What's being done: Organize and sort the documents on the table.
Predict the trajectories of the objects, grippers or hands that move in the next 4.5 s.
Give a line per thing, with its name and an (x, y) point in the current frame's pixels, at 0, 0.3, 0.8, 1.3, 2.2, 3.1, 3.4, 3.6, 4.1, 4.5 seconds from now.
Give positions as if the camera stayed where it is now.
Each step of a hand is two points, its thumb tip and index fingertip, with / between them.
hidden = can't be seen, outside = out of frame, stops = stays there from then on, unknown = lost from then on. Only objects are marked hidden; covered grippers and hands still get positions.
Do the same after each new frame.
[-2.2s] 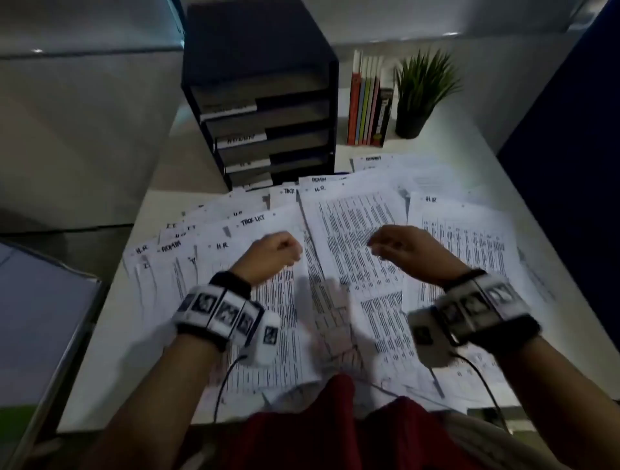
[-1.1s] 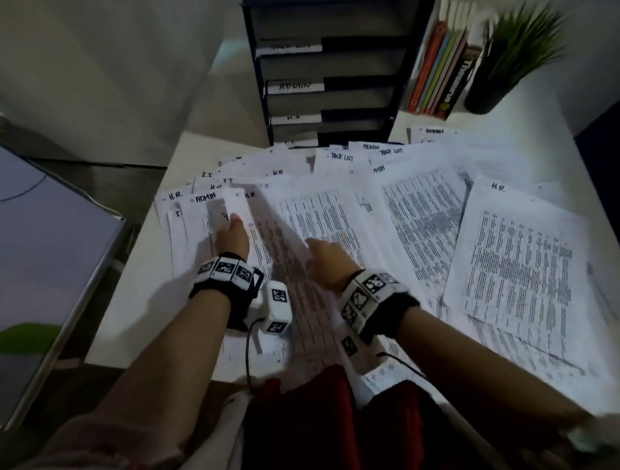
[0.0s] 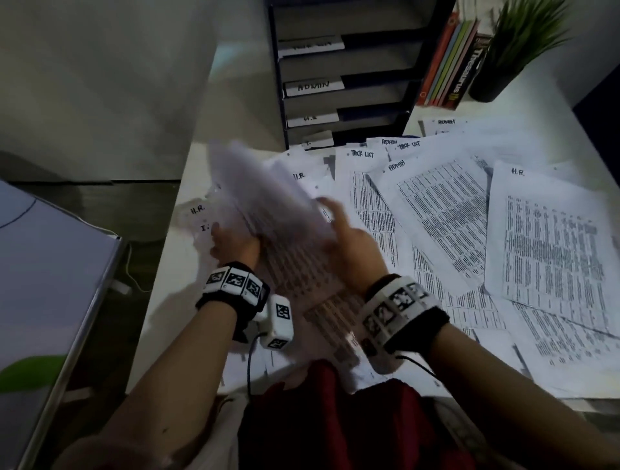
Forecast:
paper stack with H.R. sheet: (281, 223) (310, 236) (350, 219) (339, 220) (320, 244) (358, 180) (367, 179) (374, 229) (403, 263) (424, 254)
small bunch of ADMIN sheets: (232, 237) (232, 237) (238, 249) (262, 142) (311, 257) hidden hidden hidden hidden hidden
left hand: (253, 229)/(219, 226) (238, 243)/(189, 258) (232, 246)/(216, 248) (208, 114)/(205, 115) (282, 223)/(260, 230) (311, 178)/(303, 161) (306, 172)/(290, 168) (308, 203)/(299, 199) (334, 227)/(317, 211) (518, 251)/(488, 245)
right hand: (324, 239)/(313, 201) (363, 243)/(369, 232) (394, 236)/(399, 231) (378, 250)/(386, 245) (369, 257)/(368, 231) (404, 204)/(420, 184) (409, 219)/(423, 205) (426, 229)/(427, 216) (484, 241)/(480, 228) (566, 262)/outside

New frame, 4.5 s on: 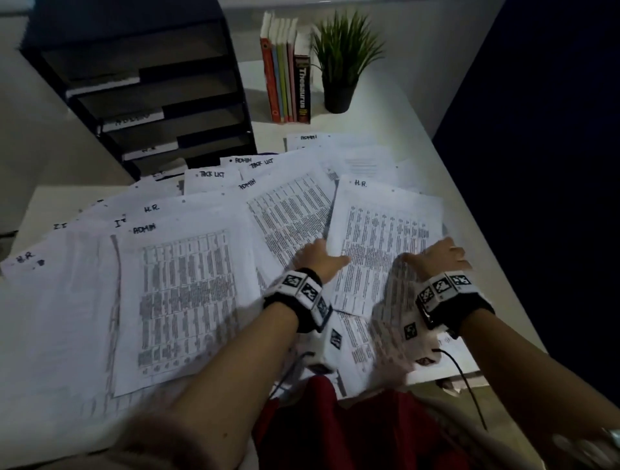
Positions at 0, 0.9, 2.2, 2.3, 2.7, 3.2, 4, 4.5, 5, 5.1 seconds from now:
bundle of printed sheets (H.R., ADMIN, task list): (383, 247) (320, 228) (325, 197) (316, 223) (294, 238) (314, 246) (296, 244) (290, 147) (293, 188) (289, 182)
left hand: (348, 253)/(331, 250) (284, 237)/(246, 221) (286, 198)/(265, 204) (273, 226)/(256, 220) (252, 242)/(240, 236) (265, 216)/(255, 218) (265, 246)/(249, 257) (241, 171)/(222, 162) (237, 201)/(211, 172) (231, 200)/(211, 168)
right hand: (402, 255)/(451, 245) (359, 186)/(373, 181) (355, 180)/(364, 180) (357, 206)/(370, 201) (434, 97)/(414, 105) (354, 214)/(362, 220) (371, 212)/(365, 235) (358, 162)/(365, 148) (351, 201)/(402, 157) (361, 190)/(418, 146)

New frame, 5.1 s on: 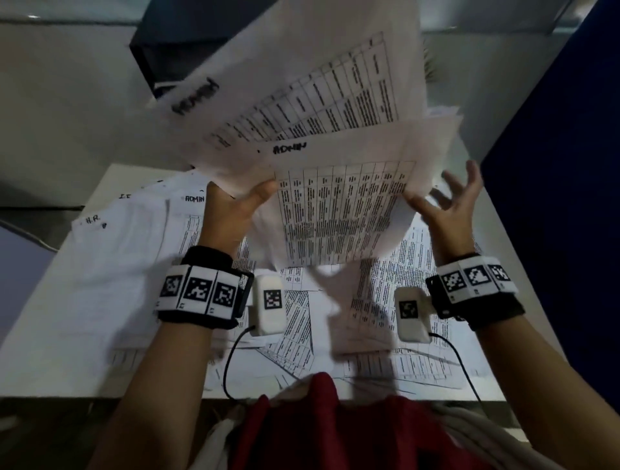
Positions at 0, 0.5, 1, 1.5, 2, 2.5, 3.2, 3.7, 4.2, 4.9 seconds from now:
bundle of printed sheets (H.R., ADMIN, task list): (334, 174) (339, 135) (329, 157) (216, 258) (212, 264) (223, 223) (223, 262) (247, 243) (263, 225) (214, 262)
faintly printed I.T. sheet: (116, 266) (116, 266) (116, 266) (116, 266) (116, 266) (116, 266) (68, 130) (171, 225) (187, 257) hidden
left hand: (282, 181)/(269, 151) (281, 131)/(268, 122) (264, 162)/(254, 154) (160, 232)/(158, 224) (178, 265)/(159, 250) (121, 253)/(77, 260) (11, 120)/(9, 125) (138, 212)/(130, 216) (140, 252)/(141, 254) (171, 265)/(155, 239)
right hand: (401, 190)/(463, 158) (407, 158)/(416, 140) (393, 181)/(397, 173) (262, 257)/(272, 258) (243, 260)/(257, 257) (262, 221)/(256, 215) (264, 256)/(269, 252) (268, 205)/(259, 219) (293, 246)/(291, 254) (247, 261)/(260, 249)

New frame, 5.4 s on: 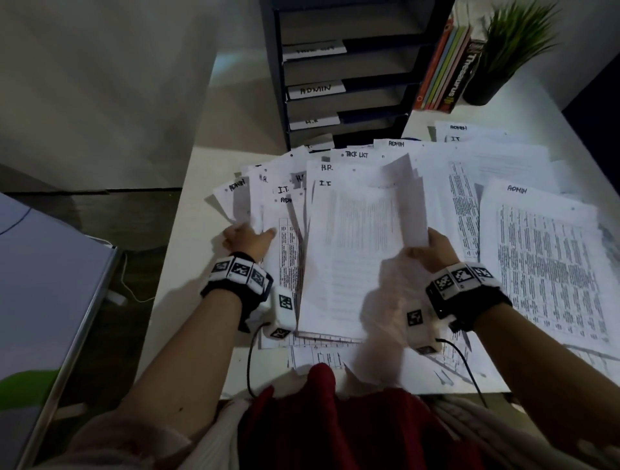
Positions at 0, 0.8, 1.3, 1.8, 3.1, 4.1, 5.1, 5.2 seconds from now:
bundle of printed sheets (H.R., ADMIN, task list): (360, 252) (358, 239) (355, 259) (352, 259) (389, 158) (353, 183) (338, 189) (345, 182)
bunch of ADMIN, I.T. and H.R. sheets: (276, 228) (283, 172) (340, 43) (342, 258) hidden hidden hidden hidden
left hand: (275, 228)/(242, 225) (275, 197)/(265, 193) outside (295, 217)/(273, 188) (328, 122)/(301, 103) (298, 160)/(286, 146) (290, 173)/(283, 156) (299, 159)/(291, 146)
right hand: (405, 252)/(413, 240) (402, 253)/(403, 238) (392, 251)/(405, 244) (434, 233)/(424, 239) (437, 161)/(488, 127) (437, 137)/(497, 38) (412, 113)/(440, 98) (419, 127)/(435, 113)

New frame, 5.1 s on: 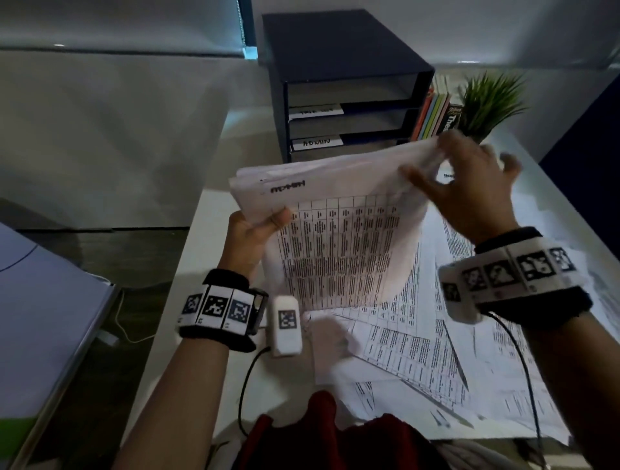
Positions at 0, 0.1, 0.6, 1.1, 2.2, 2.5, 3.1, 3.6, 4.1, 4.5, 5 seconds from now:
bundle of printed sheets (H.R., ADMIN, task list): (339, 228) (346, 222) (353, 221) (254, 267) (281, 304) stops
sheaf of papers topped by ADMIN table: (543, 307) (543, 307) (543, 307) (543, 307) (543, 307) (565, 309) (520, 251) (433, 272) (535, 277) (499, 291) (496, 285)
left hand: (296, 214)/(289, 199) (304, 202)/(297, 190) (308, 207)/(300, 195) (210, 212)/(196, 220) (466, 281)/(460, 293) (531, 295)/(513, 282) (385, 255)/(330, 230) (383, 239)/(349, 241) (433, 256)/(397, 248) (431, 251)/(418, 249) (402, 242)/(377, 246)
right hand: (401, 165)/(425, 152) (409, 176)/(422, 164) (404, 225)/(414, 195) (321, 276)/(320, 270) (568, 308)/(603, 304) (563, 300)/(601, 300) (575, 240)/(572, 243) (455, 262)/(458, 246) (573, 252)/(568, 263) (522, 278)/(529, 274) (538, 262)/(540, 264)

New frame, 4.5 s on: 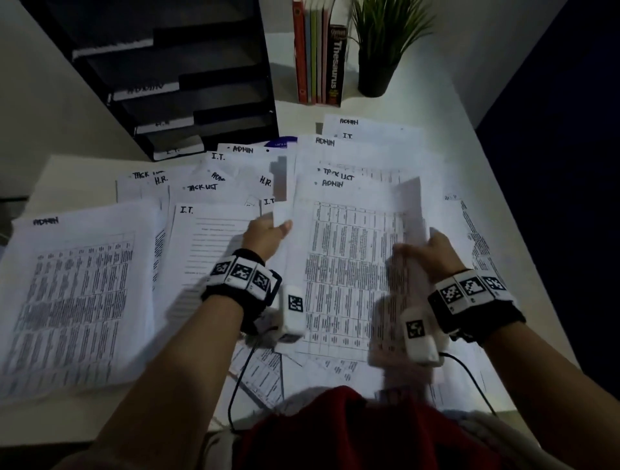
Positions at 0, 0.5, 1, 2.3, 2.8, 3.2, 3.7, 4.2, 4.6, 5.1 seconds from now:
sheaf of papers topped by ADMIN table: (354, 266) (365, 257) (334, 250) outside (326, 112) outside (300, 126) outside (308, 48) (303, 140)
left hand: (290, 221)/(285, 217) (259, 212)/(241, 216) (296, 222)/(246, 210) (270, 2)/outside (259, 98)/(239, 83) outside (260, 126)/(233, 113) outside (221, 14)/outside (260, 140)/(227, 115)
right hand: (393, 248)/(410, 241) (417, 228)/(425, 229) (363, 231)/(366, 225) (493, 9)/outside (380, 115)/(402, 93) (404, 46)/(444, 28) (366, 136)/(390, 117) outside (398, 86)/(387, 87) (348, 154)/(380, 126)

